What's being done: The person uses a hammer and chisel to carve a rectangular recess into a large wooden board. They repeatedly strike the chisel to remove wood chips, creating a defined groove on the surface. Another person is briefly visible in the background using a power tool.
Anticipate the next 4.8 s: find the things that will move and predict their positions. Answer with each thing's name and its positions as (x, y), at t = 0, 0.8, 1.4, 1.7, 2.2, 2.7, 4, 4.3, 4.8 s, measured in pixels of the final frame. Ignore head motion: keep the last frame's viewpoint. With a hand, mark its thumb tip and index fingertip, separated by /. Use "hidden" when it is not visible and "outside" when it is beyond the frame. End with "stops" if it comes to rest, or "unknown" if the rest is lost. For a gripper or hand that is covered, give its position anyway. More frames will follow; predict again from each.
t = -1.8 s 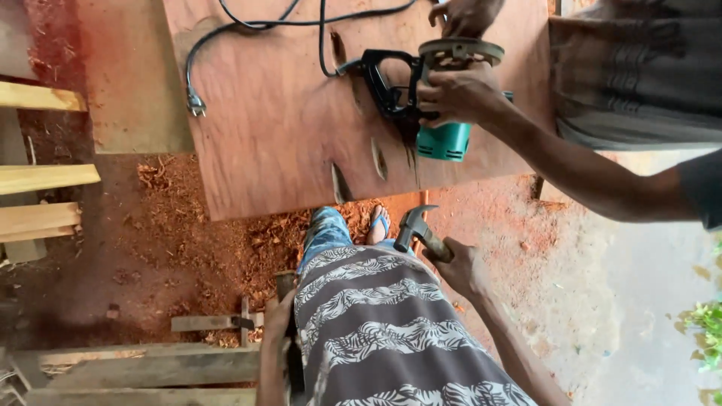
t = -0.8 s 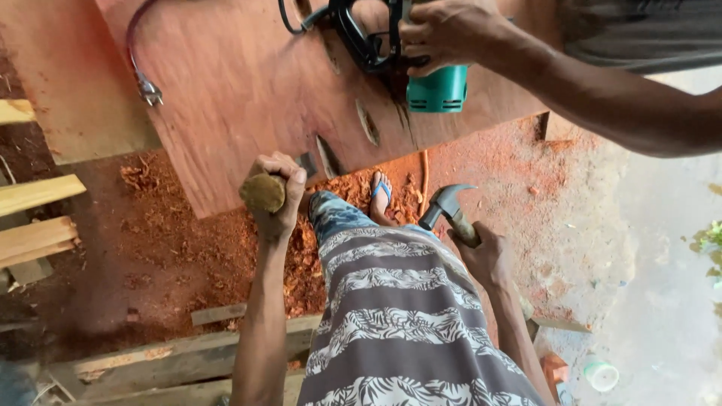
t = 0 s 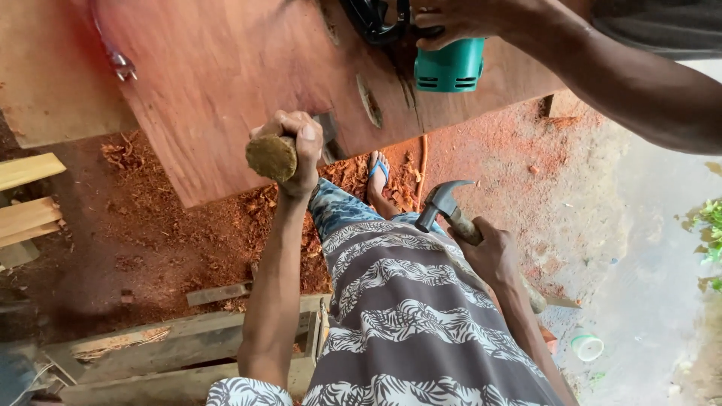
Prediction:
claw hammer with wooden handle: (459, 221) (465, 215) (461, 211) (459, 208) (460, 186) (442, 194) (402, 141) (464, 169) (491, 171)
chisel with wooden handle: (279, 153) (287, 148) (288, 149) (289, 150) (294, 144) hidden (313, 124) (302, 114) (317, 133)
left hand: (333, 125)/(323, 138) (317, 120)/(308, 139) (278, 111)/(284, 132) (294, 121)/(303, 139) (332, 114)/(323, 136) (356, 108)/(343, 129) (318, 68)/(318, 103) (339, 91)/(333, 113) (352, 109)/(343, 129)
right hand: (453, 238)/(468, 237) (460, 231)/(474, 229) (457, 227)/(473, 226) (452, 223)/(466, 223) (448, 202)/(463, 207) (477, 179)/(463, 154) (438, 177)/(431, 143) (455, 203)/(466, 180) (477, 200)/(482, 182)

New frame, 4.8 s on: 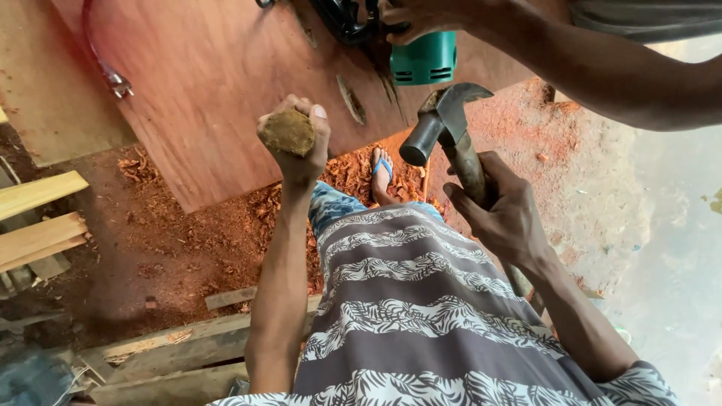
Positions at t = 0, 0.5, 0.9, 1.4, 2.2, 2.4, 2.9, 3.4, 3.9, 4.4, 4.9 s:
claw hammer with wooden handle: (463, 158) (445, 167) (447, 195) (359, 158) (421, 168) (417, 170) (418, 211) (361, 172) (387, 168) (404, 187) (371, 195)
chisel with wooden handle: (288, 132) (297, 140) (300, 146) (305, 152) (299, 149) (300, 147) (290, 152) (291, 147) (293, 142) (296, 153) hidden
left hand: (319, 107)/(313, 126) (327, 114)/(321, 135) (328, 122)/(298, 131) (324, 133)/(302, 145) (341, 126)/(330, 150) (333, 117)/(327, 141) (324, 117)/(322, 141) (308, 121)/(307, 146) (304, 105)/(304, 130) (299, 115)/(300, 140) (294, 116)/(296, 139)
right hand: (452, 187)/(456, 169) (439, 198)/(443, 172) (416, 243)/(451, 192) (404, 175)/(393, 162) (443, 203)/(444, 181) (441, 200)/(437, 179) (451, 238)/(427, 193) (393, 200)/(385, 171) (421, 209)/(420, 193) (433, 219)/(429, 200) (415, 210)/(409, 183)

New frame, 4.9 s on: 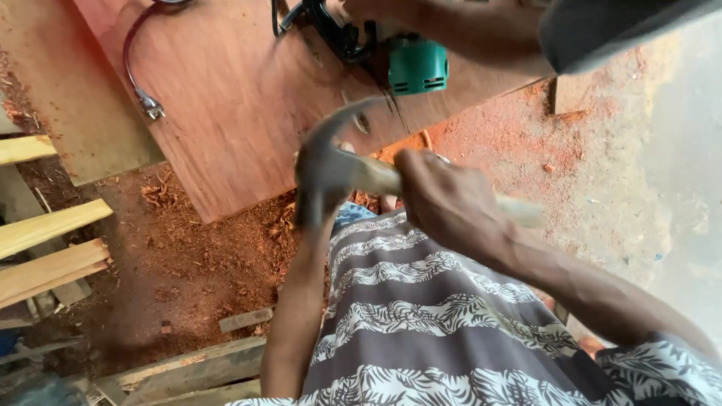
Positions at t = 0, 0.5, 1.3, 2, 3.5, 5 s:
claw hammer with wooden handle: (375, 176) (376, 167) (401, 287) (389, 255) (374, 229) (295, 174)
chisel with wooden handle: hidden hidden (275, 114) (289, 120) (276, 129) (271, 130)
left hand: (302, 115)/(305, 136) (292, 99)/(297, 122) (315, 136)/(309, 133) (323, 131)/(306, 138) (317, 131)/(294, 141) (314, 119)/(285, 136)
right hand: (416, 189)/(408, 162) (413, 184)/(408, 174) (382, 281)/(384, 297) (373, 256)/(372, 261) (362, 238)/(362, 237) (321, 207)/(326, 181)

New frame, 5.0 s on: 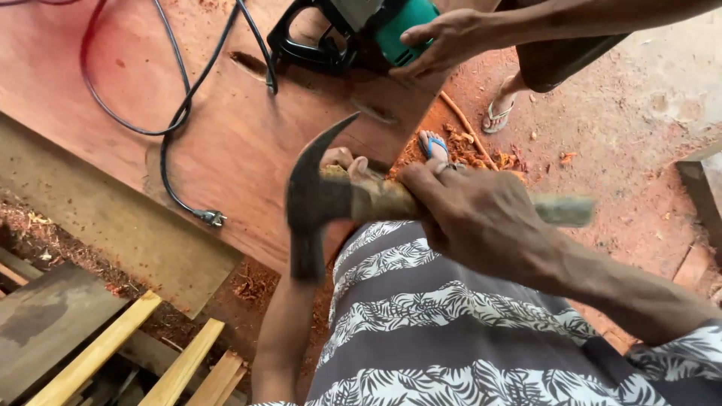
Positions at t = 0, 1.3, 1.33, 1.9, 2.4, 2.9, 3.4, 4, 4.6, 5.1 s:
claw hammer with wooden handle: (381, 200) (493, 213) (492, 213) (488, 207) (480, 201) (484, 152) (479, 150) (464, 166) (504, 213) (434, 255)
chisel with wooden handle: (338, 175) (355, 181) (357, 182) (359, 176) (355, 179) (358, 189) (358, 191) (358, 195) (358, 200) (349, 200)
left hand: (368, 140)/(353, 172) (395, 158)/(386, 180) (395, 158)/(388, 180) (395, 157)/(386, 172) (394, 163)/(389, 177) (393, 162)/(383, 188) (393, 166)/(376, 190) (391, 166)/(372, 192) (391, 170)/(368, 193) (375, 177)/(361, 196)
right hand: (424, 215)/(415, 188) (486, 232)/(493, 224) (484, 231)/(492, 223) (480, 224)/(492, 216) (471, 218)/(483, 209) (470, 176)/(482, 172) (461, 170)/(491, 171) (448, 188)/(471, 175) (504, 202)/(510, 180) (466, 241)/(440, 225)

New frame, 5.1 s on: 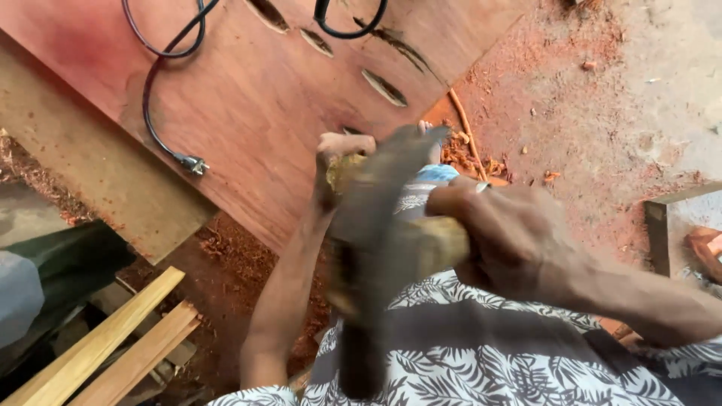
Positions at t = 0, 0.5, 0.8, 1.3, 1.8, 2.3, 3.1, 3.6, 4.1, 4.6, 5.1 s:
claw hammer with wooden handle: (423, 246) (400, 183) (460, 183) (527, 193) (522, 192) (522, 193) (528, 194) (435, 196) (425, 167) (525, 190) (407, 236)
chisel with wooden handle: (344, 173) (352, 150) (357, 137) (367, 162) (377, 165) (372, 167) (373, 177) (362, 175) (352, 172) (218, 114) (260, 63)
left hand: (376, 154)/(358, 171) (362, 138)/(349, 155) (330, 110)/(319, 127) (408, 148)/(399, 163) (417, 153)/(399, 169) (408, 156)/(392, 143) (410, 160)/(389, 180) (402, 158)/(390, 174) (349, 124)/(344, 146) (242, 91)/(225, 98) (283, 75)/(253, 80)
right hand: (457, 238)/(436, 217) (445, 205)/(439, 187) (467, 208)/(464, 196) (513, 211)/(535, 221) (505, 209)/(533, 219) (509, 210)/(528, 216) (512, 213)/(532, 200) (476, 210)/(465, 190) (469, 186)/(460, 167) (510, 214)/(517, 206) (381, 252)/(393, 252)

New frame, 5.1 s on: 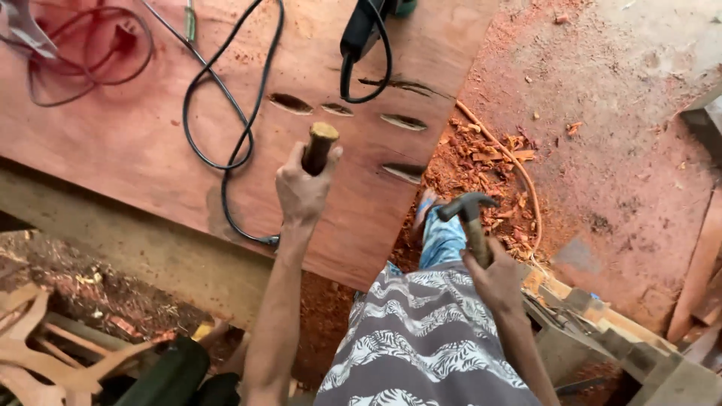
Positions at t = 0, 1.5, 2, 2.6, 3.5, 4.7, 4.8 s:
claw hammer with wooden handle: (475, 235) (386, 291) (362, 276) stops
chisel with wooden handle: (318, 149) (404, 146) (408, 169) (407, 176) (404, 161) stops
left hand: (337, 151)/(316, 163) (432, 182)/(419, 166) (433, 195)/(411, 183) (425, 197)/(411, 190) (417, 186)/(417, 146) (420, 188)/(413, 160) (420, 188)/(413, 160)
right hand: (458, 257)/(468, 253) (371, 297)/(379, 306) (350, 278)/(360, 290) stops

